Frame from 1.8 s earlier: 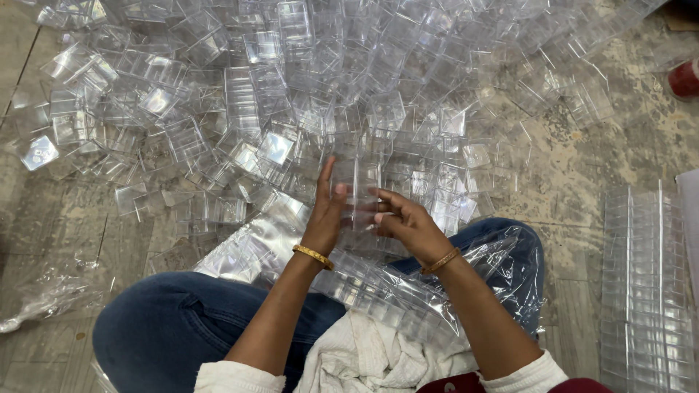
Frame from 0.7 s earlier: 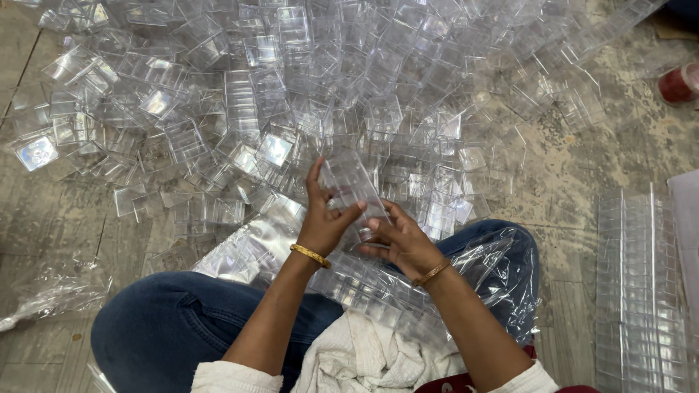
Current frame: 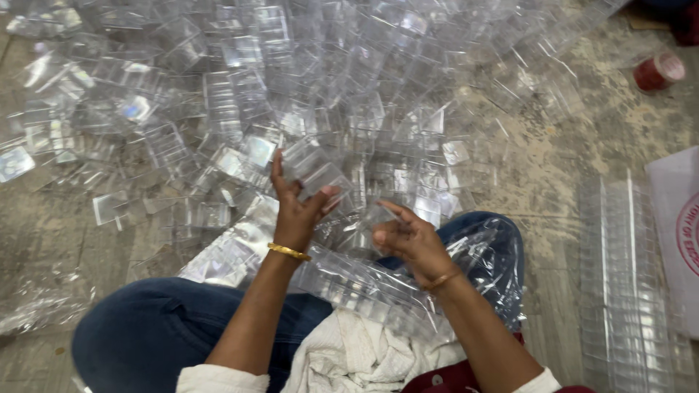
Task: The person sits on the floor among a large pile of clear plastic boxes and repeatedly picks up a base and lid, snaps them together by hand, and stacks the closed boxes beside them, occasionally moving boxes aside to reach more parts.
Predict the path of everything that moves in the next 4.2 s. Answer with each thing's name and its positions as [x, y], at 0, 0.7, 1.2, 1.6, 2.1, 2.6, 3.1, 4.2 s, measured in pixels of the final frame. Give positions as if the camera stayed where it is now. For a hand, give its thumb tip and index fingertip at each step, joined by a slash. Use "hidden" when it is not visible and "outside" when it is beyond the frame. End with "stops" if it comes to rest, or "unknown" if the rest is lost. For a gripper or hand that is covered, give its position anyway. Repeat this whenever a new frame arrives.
long stack of clear plastic boxes: [315, 175] [330, 190] [335, 200] [343, 198] [359, 209] [355, 206] [358, 202] [364, 229]
small clear plastic box: [378, 222] [544, 242] hidden hidden hidden hidden hidden hidden
small clear plastic box: hidden hidden [478, 192] [488, 187] [379, 180] hidden hidden hidden
small clear plastic box: hidden hidden hidden hidden hidden hidden [414, 209] [387, 211]
left hand: [330, 190]/[276, 152] [329, 211]/[303, 163] [321, 193]/[317, 172] [324, 191]/[328, 174] [347, 204]/[337, 177] [342, 198]/[338, 171] [335, 193]/[335, 176] [348, 202]/[379, 217]
right hand: [380, 234]/[383, 203] [522, 248]/[535, 218] [483, 202]/[480, 184] [480, 196]/[491, 171] [391, 186]/[391, 177] [441, 160]/[429, 164] [414, 223]/[419, 190] [380, 224]/[378, 187]

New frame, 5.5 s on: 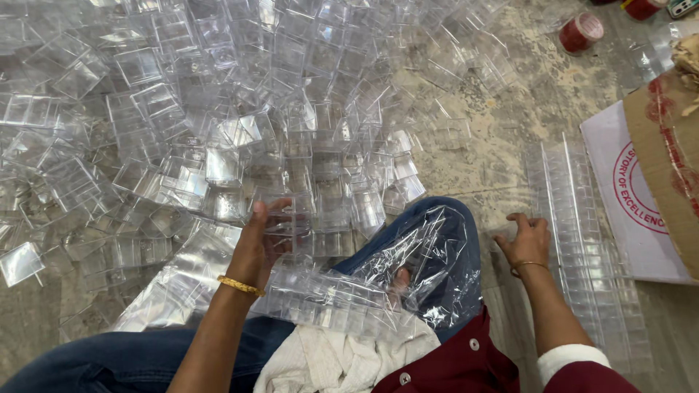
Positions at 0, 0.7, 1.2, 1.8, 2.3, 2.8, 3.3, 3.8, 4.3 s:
long stack of clear plastic boxes: [286, 227] [283, 226] [286, 227] [286, 224] [287, 227] [285, 230] [289, 213] [319, 239] [314, 219]
small clear plastic box: hidden hidden hidden hidden [459, 145] [446, 141] [388, 174] [346, 202] hidden
left hand: [258, 203]/[292, 202] [260, 203]/[293, 202] [257, 203]/[291, 203] [256, 203]/[291, 201] [262, 206]/[296, 204] [261, 207]/[294, 206] [280, 215]/[280, 197] [324, 228]/[312, 201] [299, 212]/[302, 197]
right hand: [494, 238]/[510, 218] [492, 241]/[516, 218] [492, 245]/[513, 216] [487, 244]/[509, 210] [451, 169]/[455, 134] [438, 152]/[436, 142] [373, 192]/[387, 172] [354, 198]/[354, 182] [351, 142]/[358, 118]

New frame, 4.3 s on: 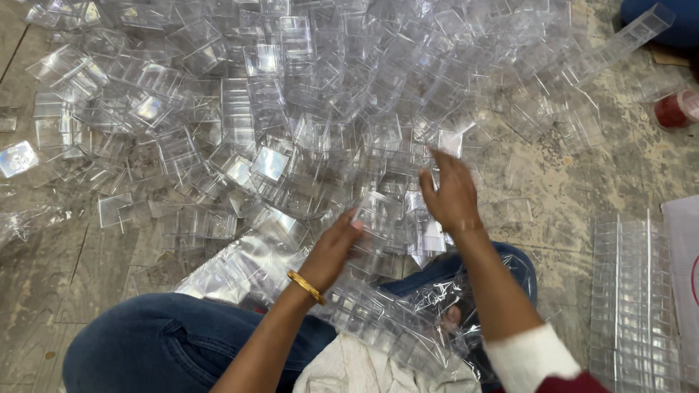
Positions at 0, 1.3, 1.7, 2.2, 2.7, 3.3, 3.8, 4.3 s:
long stack of clear plastic boxes: [369, 235] [375, 243] [378, 238] [374, 241] [370, 242] [377, 232] [369, 216] [341, 199]
small clear plastic box: hidden hidden hidden hidden [465, 176] [418, 185] hidden hidden
left hand: [359, 225]/[360, 210] [362, 231]/[361, 207] [365, 229]/[367, 211] [364, 230]/[367, 205] [364, 224]/[362, 202] [372, 227]/[369, 204] [357, 218]/[346, 190] [330, 201]/[320, 180]
right hand: [421, 169]/[432, 147] [425, 207]/[446, 205] [413, 208]/[419, 184] [430, 205]/[411, 193] [447, 188]/[468, 160] [409, 198]/[427, 170] [430, 153]/[407, 158] [400, 170]/[416, 130]

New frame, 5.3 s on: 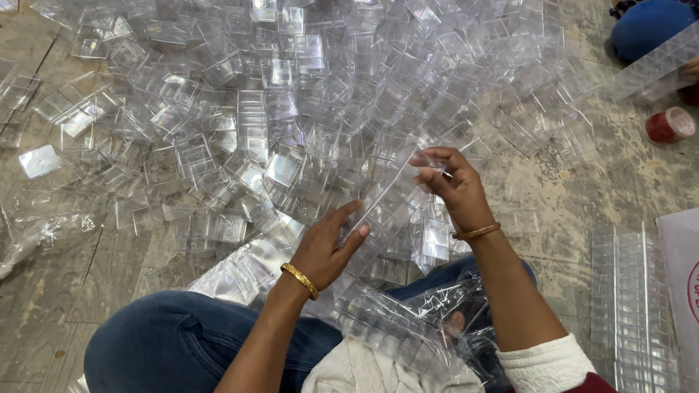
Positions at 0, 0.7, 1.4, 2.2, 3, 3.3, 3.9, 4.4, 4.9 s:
long stack of clear plastic boxes: [377, 213] [322, 178] [380, 213] [398, 209] [411, 225] [407, 231] [394, 234] [349, 253] [366, 208]
small clear plastic box: hidden hidden [419, 153] [514, 163] hidden hidden hidden hidden hidden
left hand: [365, 229]/[356, 203] [308, 192]/[294, 174] [360, 223]/[354, 208] [368, 226]/[364, 205] [375, 234]/[376, 220] [374, 235]/[372, 221] [344, 273]/[341, 207] [258, 169]/[245, 153] [379, 234]/[325, 185]
right hand: [422, 171]/[421, 154] [355, 251]/[343, 210] [415, 163]/[414, 143] [510, 176]/[539, 163] [470, 190]/[469, 170] [458, 206]/[460, 184] [464, 215]/[471, 203] [412, 299]/[392, 249] [400, 267]/[400, 226]

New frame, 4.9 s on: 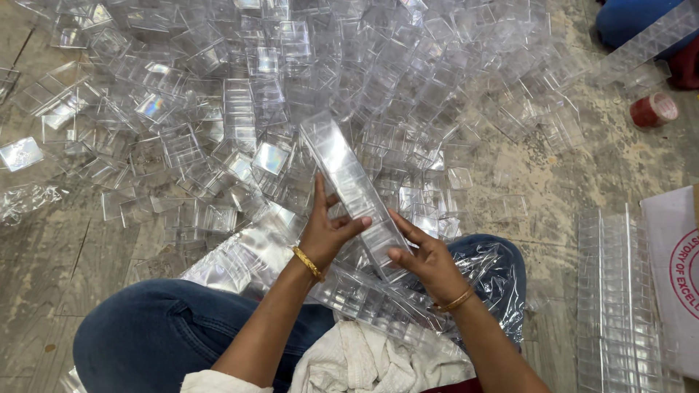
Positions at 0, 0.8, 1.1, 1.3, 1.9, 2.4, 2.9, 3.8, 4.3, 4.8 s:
long stack of clear plastic boxes: [355, 196] [423, 201] [424, 191] [368, 163] [321, 122] [339, 130] [340, 133] [346, 150] [350, 162] [353, 163]
small clear plastic box: hidden hidden hidden hidden [439, 236] [539, 284] [576, 306] hidden hidden hidden
left hand: [368, 222]/[314, 175] [365, 270]/[384, 199] [378, 256]/[377, 195] [375, 234]/[361, 184] [346, 208]/[315, 156] [351, 230]/[331, 176] [353, 232]/[336, 178] [351, 236]/[333, 182] [355, 237]/[339, 186] [360, 238]/[346, 182]
right hand: [390, 253]/[390, 214] [483, 178]/[506, 140] [453, 187]/[483, 133] [368, 252]/[401, 176] [432, 254]/[441, 220] [550, 272]/[545, 260] [563, 311]/[599, 285] [533, 294]/[562, 263] [489, 212]/[507, 192] [365, 264]/[384, 215]

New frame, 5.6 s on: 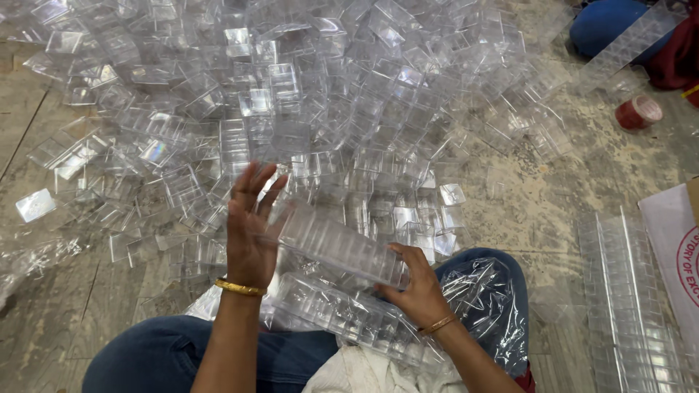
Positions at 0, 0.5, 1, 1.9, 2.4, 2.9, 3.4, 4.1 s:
long stack of clear plastic boxes: [333, 242] [354, 233] [366, 232] [393, 239] [386, 235] [390, 238] [386, 237] [395, 240]
left hand: [234, 207]/[254, 171] [265, 198]/[281, 201] [286, 210]/[289, 190] [325, 218]/[326, 214] [333, 220]/[326, 184] [332, 231]/[342, 188] [334, 235]/[347, 192] [336, 241]/[348, 197]
right hand: [377, 289]/[390, 245] [418, 283]/[425, 232] [431, 278]/[439, 229] [453, 294]/[444, 260] [436, 306]/[438, 259] [433, 290]/[438, 274] [420, 283]/[420, 266] [431, 285]/[430, 242]

